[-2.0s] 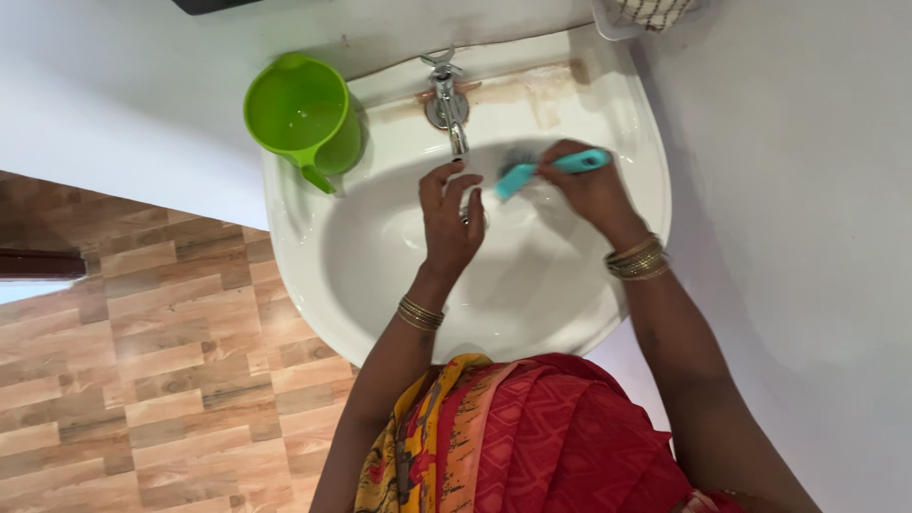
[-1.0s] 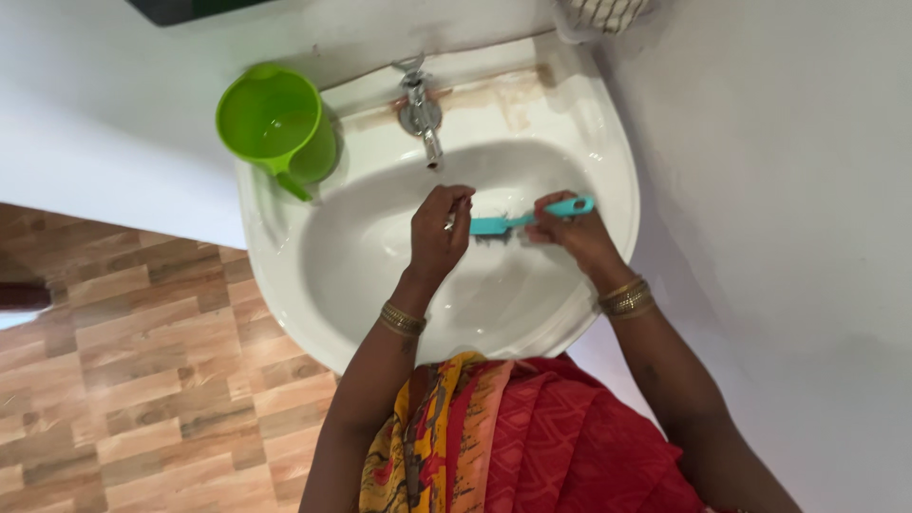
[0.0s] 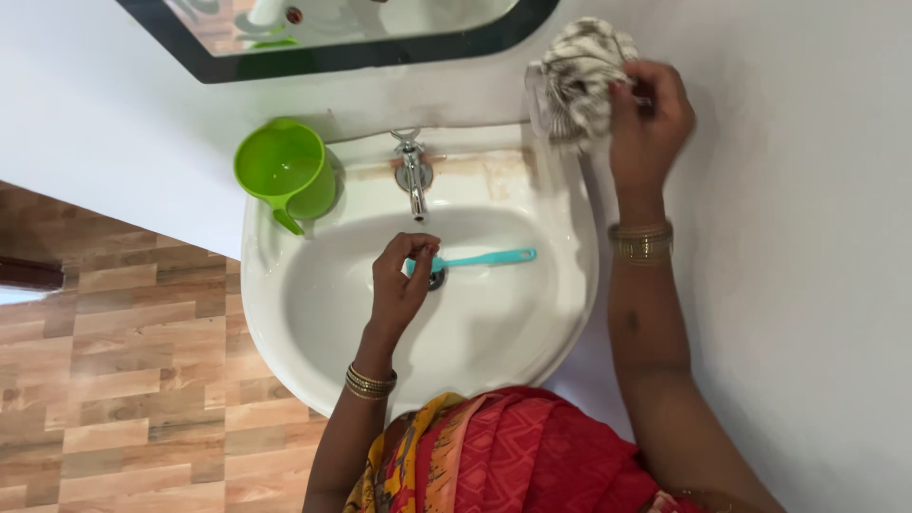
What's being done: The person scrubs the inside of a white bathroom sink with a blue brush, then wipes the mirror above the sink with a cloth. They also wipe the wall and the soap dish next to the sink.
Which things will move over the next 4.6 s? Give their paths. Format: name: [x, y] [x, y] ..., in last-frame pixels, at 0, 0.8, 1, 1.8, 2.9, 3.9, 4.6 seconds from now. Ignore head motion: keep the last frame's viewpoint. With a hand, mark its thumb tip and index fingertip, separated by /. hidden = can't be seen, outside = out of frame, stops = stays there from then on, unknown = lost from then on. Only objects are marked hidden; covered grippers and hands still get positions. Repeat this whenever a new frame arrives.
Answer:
white checked cloth: [584, 78] [467, 240] [452, 253] [457, 286] hidden outside hidden
left hand: [427, 248]/[433, 239] [442, 253]/[435, 230] [391, 227]/[393, 238] [452, 272]/[457, 245] [485, 230]/[480, 204] outside outside
right hand: [617, 84]/[623, 76] [495, 227]/[497, 229] [515, 230]/[519, 230] [463, 257]/[471, 236] outside outside unknown

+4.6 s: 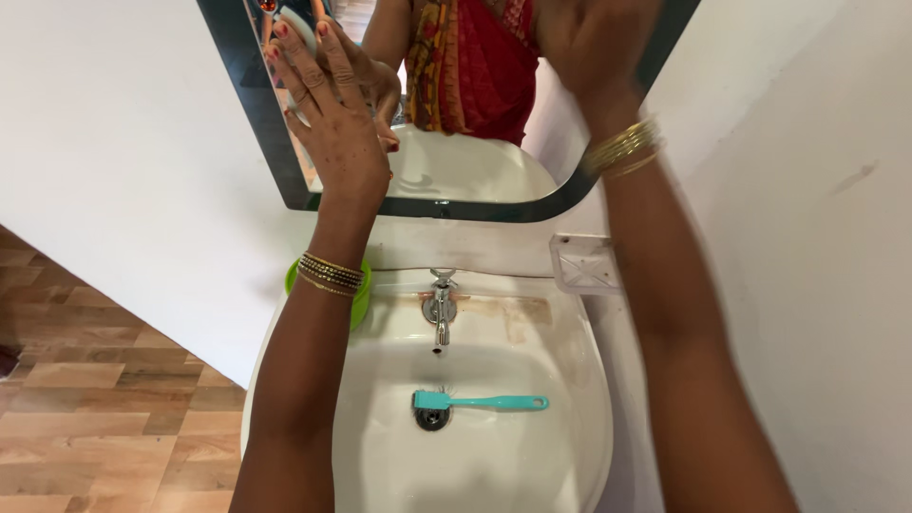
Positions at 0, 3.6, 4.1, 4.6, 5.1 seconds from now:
white checked cloth: hidden hidden [417, 158] [356, 68] [533, 121]
left hand: [382, 106]/[326, 34] [389, 190]/[328, 120] [403, 246]/[380, 213] [305, 121]/[266, 63] [367, 147]/[350, 86]

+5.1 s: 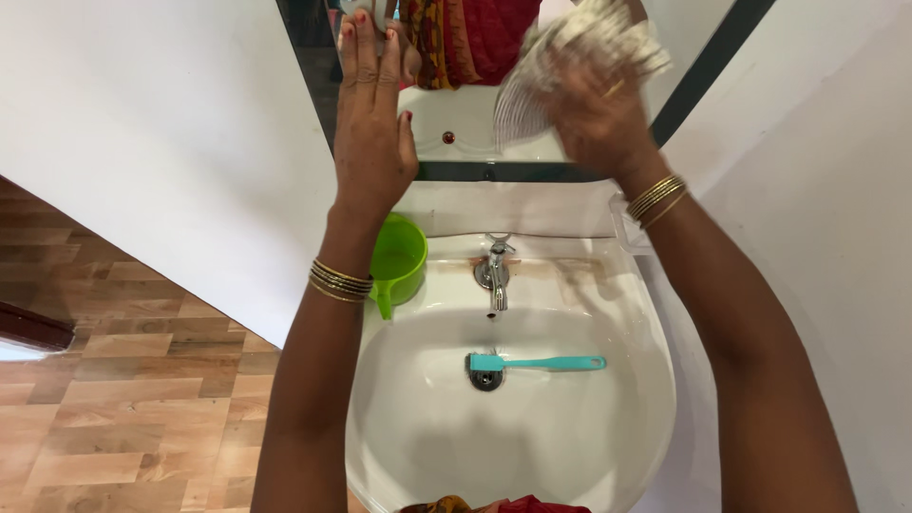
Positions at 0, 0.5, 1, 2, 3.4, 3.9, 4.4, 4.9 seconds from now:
white checked cloth: [581, 68] [491, 158] [642, 114] [647, 114] outside outside [464, 73] [366, 139]
left hand: [401, 109]/[383, 38] [411, 127]/[375, 51] [438, 142]/[374, 56] [434, 143]/[368, 55] [431, 152]/[364, 60] [424, 152]/[379, 61] [373, 168]/[360, 142] [308, 180]/[296, 150]
right hand: [555, 104]/[534, 82] [475, 191]/[455, 177] [616, 133]/[643, 106] [625, 139]/[647, 107] outside unknown

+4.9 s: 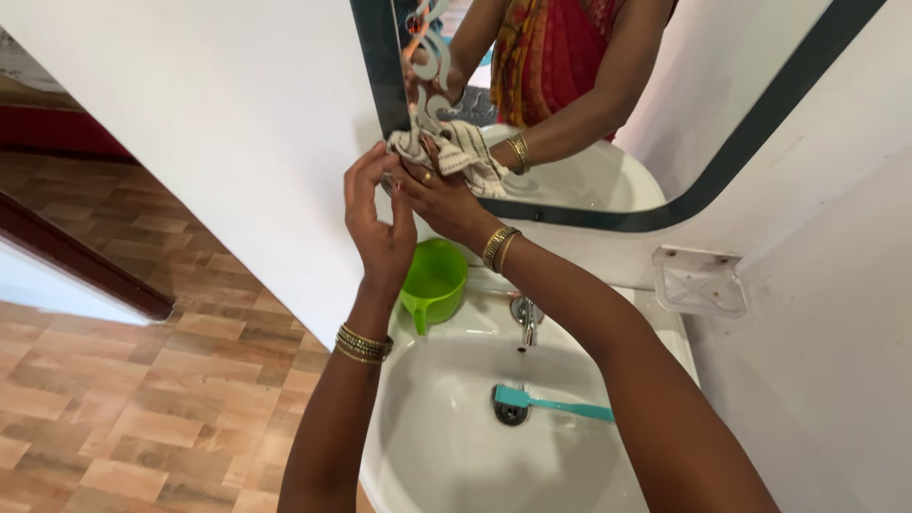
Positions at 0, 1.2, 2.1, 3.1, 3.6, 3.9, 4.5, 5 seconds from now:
white checked cloth: [447, 157] [502, 189] [612, 215] [651, 194] [667, 169] [659, 177] [654, 179] [654, 199]
left hand: [398, 188]/[394, 161] [441, 218]/[432, 146] [540, 222]/[568, 174] [534, 228]/[566, 178] [530, 231]/[563, 180] [528, 233]/[561, 180] [525, 236]/[558, 182] [522, 238]/[556, 184]
right hand: [410, 194]/[391, 172] [486, 220]/[462, 200] [595, 233]/[588, 210] [628, 213]/[628, 178] [636, 198]/[644, 163] [637, 200]/[644, 165] [630, 207]/[635, 171] [630, 220]/[636, 181]

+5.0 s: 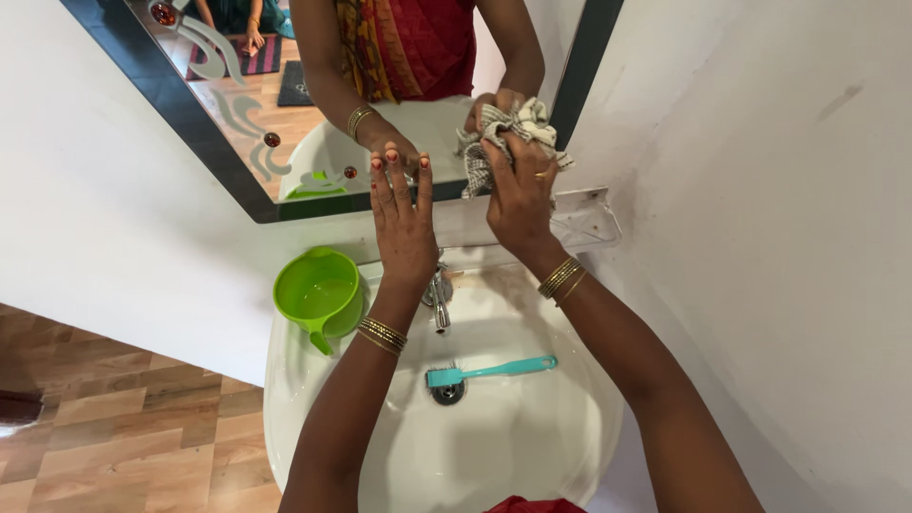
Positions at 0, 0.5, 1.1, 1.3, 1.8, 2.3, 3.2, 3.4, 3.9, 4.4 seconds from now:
white checked cloth: [516, 145] [510, 143] [504, 146] [503, 144] [501, 147] [533, 106] [506, 145] [520, 124] [516, 142] [520, 141]
right hand: [503, 172]/[492, 133] [515, 166]/[517, 107] [513, 169]/[512, 107] [512, 167]/[508, 111] [510, 166]/[504, 111] [527, 137]/[537, 103] [508, 149]/[508, 115] [518, 140]/[520, 103] [517, 152]/[514, 110] [516, 148]/[511, 123]

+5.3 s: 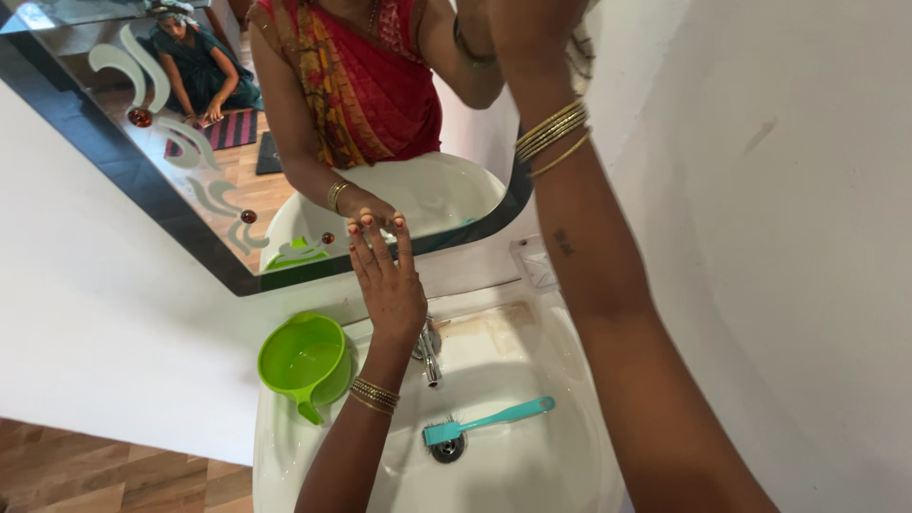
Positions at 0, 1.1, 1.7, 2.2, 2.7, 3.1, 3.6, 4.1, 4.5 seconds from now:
white checked cloth: [577, 50] [561, 3] hidden hidden [165, 18] [205, 95] [308, 251] [404, 242] [430, 217]
left hand: [401, 271]/[398, 219] [409, 273]/[402, 219] [417, 279]/[395, 226] [413, 278]/[398, 226] [414, 283]/[395, 231] [335, 308]/[326, 288] [218, 284]/[202, 240] [284, 278]/[216, 236] [284, 272]/[220, 236]
right hand: [518, 5]/outside [541, 0]/outside unknown

